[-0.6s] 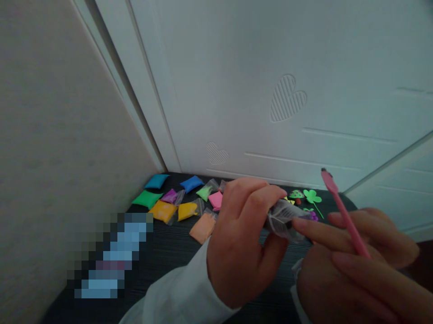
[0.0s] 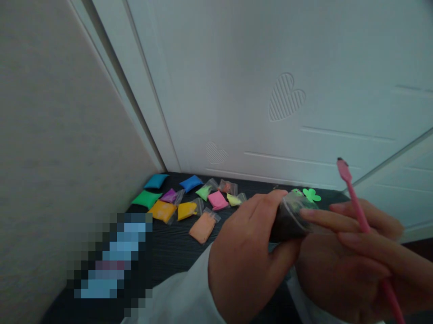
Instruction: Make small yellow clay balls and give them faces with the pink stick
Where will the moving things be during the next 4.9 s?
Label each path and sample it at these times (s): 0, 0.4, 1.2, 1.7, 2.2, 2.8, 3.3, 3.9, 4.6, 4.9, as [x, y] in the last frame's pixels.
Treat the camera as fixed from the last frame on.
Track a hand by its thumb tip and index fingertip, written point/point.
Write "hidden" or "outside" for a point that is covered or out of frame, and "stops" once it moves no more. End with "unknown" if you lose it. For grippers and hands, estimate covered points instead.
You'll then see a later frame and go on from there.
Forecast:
pink sculpting stick: [345, 238] [338, 242] [357, 227] [346, 219] [340, 226] [366, 210] [352, 213] [354, 217] [349, 213] [339, 206]
bag of black clay: [288, 219] [287, 226] [279, 217] [275, 218] [273, 235] [278, 217] [279, 209] [279, 211] [280, 213] [277, 210]
tiny bit of black clay: [308, 167] [299, 167] [328, 154] [312, 152] [294, 165] [352, 141] [325, 147] [337, 147] [326, 147] [323, 144]
left hand: [294, 235]/[291, 198] [299, 244]/[297, 204] [292, 234]/[287, 208] [289, 237]/[277, 220] [311, 287]/[294, 246] [309, 243]/[296, 207] [282, 219]/[294, 195] [277, 214]/[283, 200] [263, 207]/[267, 207] [262, 210]/[268, 211]

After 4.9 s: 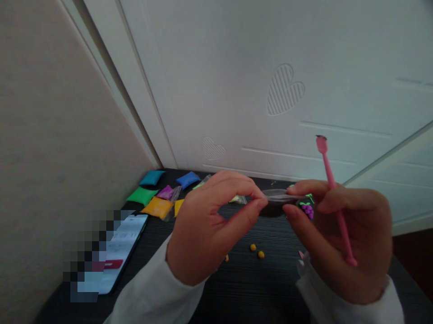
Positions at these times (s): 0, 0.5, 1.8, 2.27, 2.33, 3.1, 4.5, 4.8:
pink sculpting stick: [336, 200] [303, 204] [273, 215] hidden hidden outside [293, 260] [288, 256]
bag of black clay: [273, 203] [264, 210] [239, 228] [179, 251] [179, 248] stops
tiny bit of black clay: [321, 136] [290, 147] [251, 169] hidden hidden hidden hidden hidden
left hand: [258, 204]/[264, 205] [266, 206]/[273, 204] [241, 212]/[244, 215] [178, 233]/[177, 237] [179, 230]/[178, 232] outside [254, 314]/[254, 303] [252, 319]/[250, 303]
right hand: [289, 220]/[322, 212] [277, 218]/[289, 219] [259, 224]/[261, 226] [394, 269]/[306, 269] [397, 264]/[330, 288] outside [309, 271]/[294, 265] [292, 274]/[285, 257]

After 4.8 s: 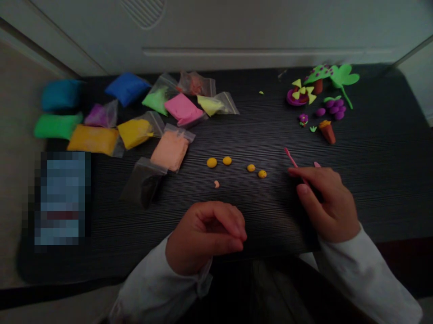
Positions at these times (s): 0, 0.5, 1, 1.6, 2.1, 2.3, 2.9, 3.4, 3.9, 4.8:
pink sculpting stick: [299, 172] [296, 174] [289, 172] stops
left hand: [244, 251]/[239, 239] [239, 217]/[242, 204] [240, 221]/[242, 213] [241, 226]/[239, 199] [242, 211]/[236, 177] [242, 210]/[235, 176] [245, 210]/[241, 178] [247, 216]/[243, 192] [241, 214]/[240, 197] [241, 214]/[240, 198]
right hand: [299, 189]/[291, 173] [288, 187]/[285, 172] [289, 185]/[285, 173] [301, 190]/[300, 179] [255, 216]/[248, 207] [253, 214]/[244, 205] [254, 212]/[246, 208] [269, 217]/[261, 213] [279, 196]/[277, 191] [276, 205]/[267, 193]

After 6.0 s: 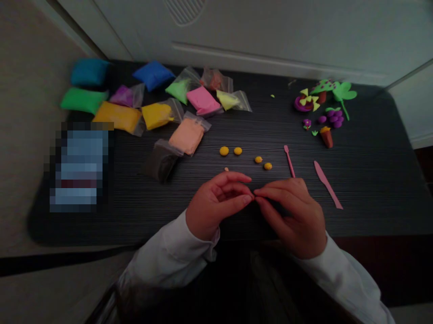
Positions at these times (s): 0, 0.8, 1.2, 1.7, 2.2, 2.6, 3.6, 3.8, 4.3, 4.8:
left hand: [253, 199]/[251, 181] [257, 201]/[251, 182] [256, 200]/[252, 183] [256, 200]/[253, 184] [255, 200]/[253, 184] [255, 200]/[254, 184] [237, 185]/[236, 181] [234, 183]/[233, 180] [233, 188]/[228, 167] [235, 182]/[233, 169]
right hand: [261, 202]/[255, 195] [266, 203]/[263, 202] [279, 198]/[275, 197] [280, 196]/[281, 194] [296, 179]/[291, 179] [301, 182]/[297, 183] [293, 184]/[291, 186] [291, 184]/[288, 188] stops

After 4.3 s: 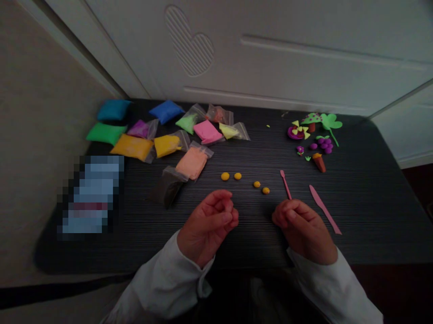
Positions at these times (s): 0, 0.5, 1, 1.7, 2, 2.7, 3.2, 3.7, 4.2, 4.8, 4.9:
left hand: [234, 216]/[229, 195] [236, 209]/[234, 196] [248, 213]/[239, 195] [254, 215]/[256, 203] [253, 214]/[253, 203] [244, 216]/[245, 207] [255, 223]/[254, 223] [246, 211]/[249, 207] [233, 190]/[234, 180] [238, 179]/[238, 174] [239, 180]/[239, 174]
right hand: [287, 212]/[285, 214] [288, 210]/[285, 212] [295, 208]/[292, 216] [295, 204]/[285, 213] [293, 206]/[287, 215] [294, 207]/[289, 215] [293, 207]/[290, 215] [295, 206]/[290, 215] [296, 210]/[290, 211] [317, 206]/[309, 214] [321, 206]/[312, 212]

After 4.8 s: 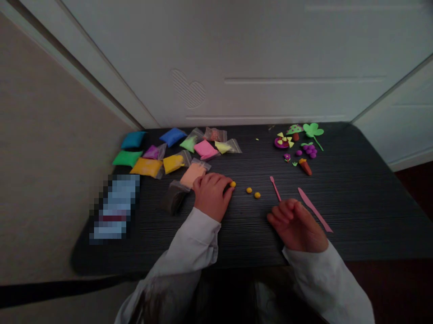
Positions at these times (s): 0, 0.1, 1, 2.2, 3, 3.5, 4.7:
yellow clay ball: [233, 184] [233, 184] [232, 181] [234, 196] [240, 199] [234, 205] [238, 204]
left hand: [232, 187]/[233, 183] [233, 187]/[233, 183] [235, 188]/[230, 179] [236, 203]/[238, 193] [244, 209]/[242, 196] [240, 218]/[238, 204] [240, 215]/[239, 202]
right hand: [295, 203]/[291, 212] [298, 203]/[293, 210] [295, 198]/[290, 203] [294, 203]/[290, 212] [285, 205]/[280, 211] [261, 200]/[257, 199] [261, 201]/[257, 198]

